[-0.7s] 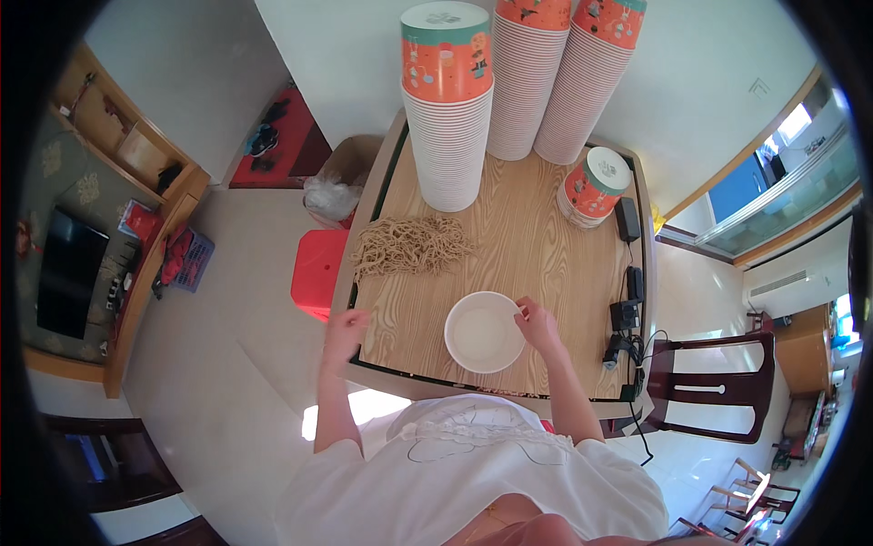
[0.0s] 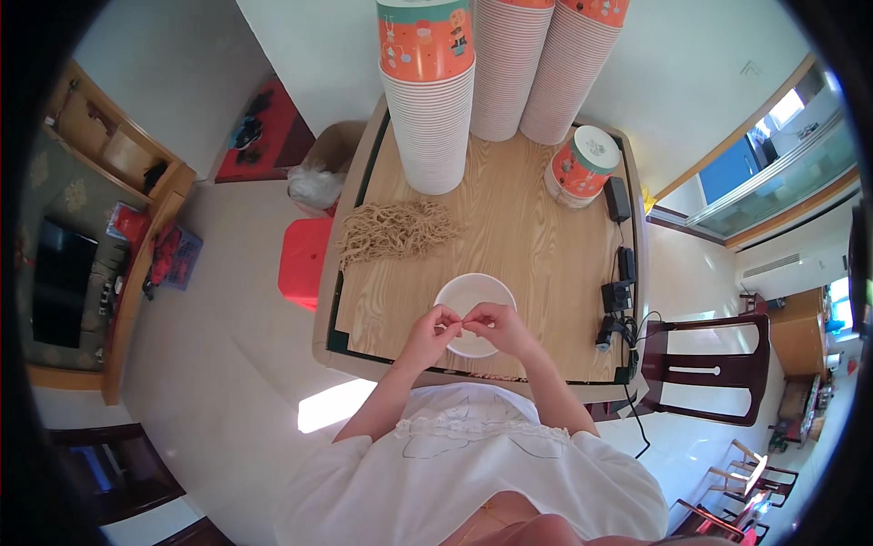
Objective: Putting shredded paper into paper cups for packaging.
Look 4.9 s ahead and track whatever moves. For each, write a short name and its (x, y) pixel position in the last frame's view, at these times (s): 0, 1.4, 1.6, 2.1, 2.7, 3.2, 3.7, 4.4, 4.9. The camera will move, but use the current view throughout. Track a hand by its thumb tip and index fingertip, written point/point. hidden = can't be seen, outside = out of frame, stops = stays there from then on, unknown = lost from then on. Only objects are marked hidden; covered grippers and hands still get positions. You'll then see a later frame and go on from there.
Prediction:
paper cup with white interior: (475, 308) (475, 308) (475, 308) (473, 314) (474, 315) (472, 315) (470, 315) (484, 341) (496, 342)
short tan paper strand: (460, 322) (443, 295) (497, 315) (506, 307) (508, 309) (506, 310) (504, 309) hidden hidden
left hand: (459, 325)/(457, 321) (436, 302)/(434, 299) (496, 318)/(493, 315) unknown
right hand: (468, 326)/(468, 323) (527, 293)/(526, 300) (521, 304)/(518, 302) (516, 312)/(511, 305) (516, 312)/(513, 308) (514, 311)/(512, 308) (513, 313)/(513, 309) (506, 298)/(507, 297) (506, 283)/(507, 283)

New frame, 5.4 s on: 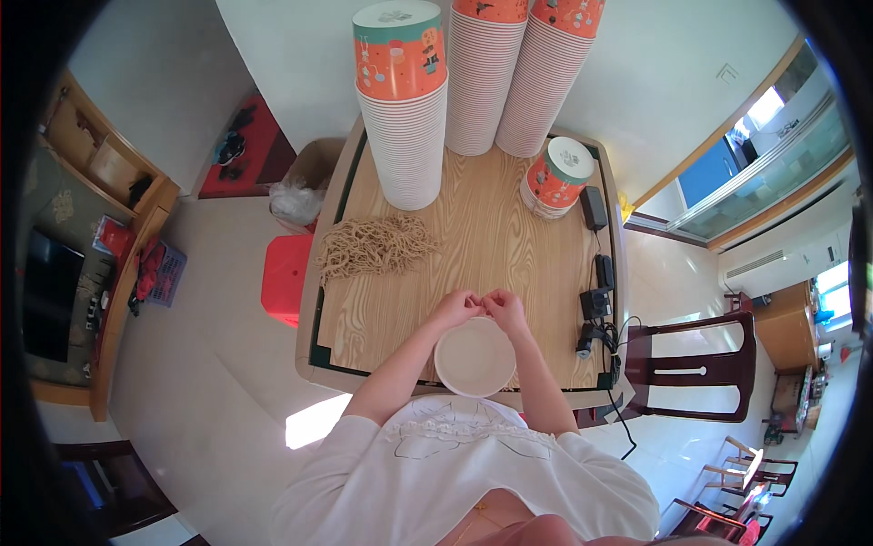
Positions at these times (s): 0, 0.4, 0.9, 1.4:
left hand: (484, 313)/(477, 307) (463, 320)/(460, 313) (475, 308)/(475, 309) (477, 316)/(481, 314)

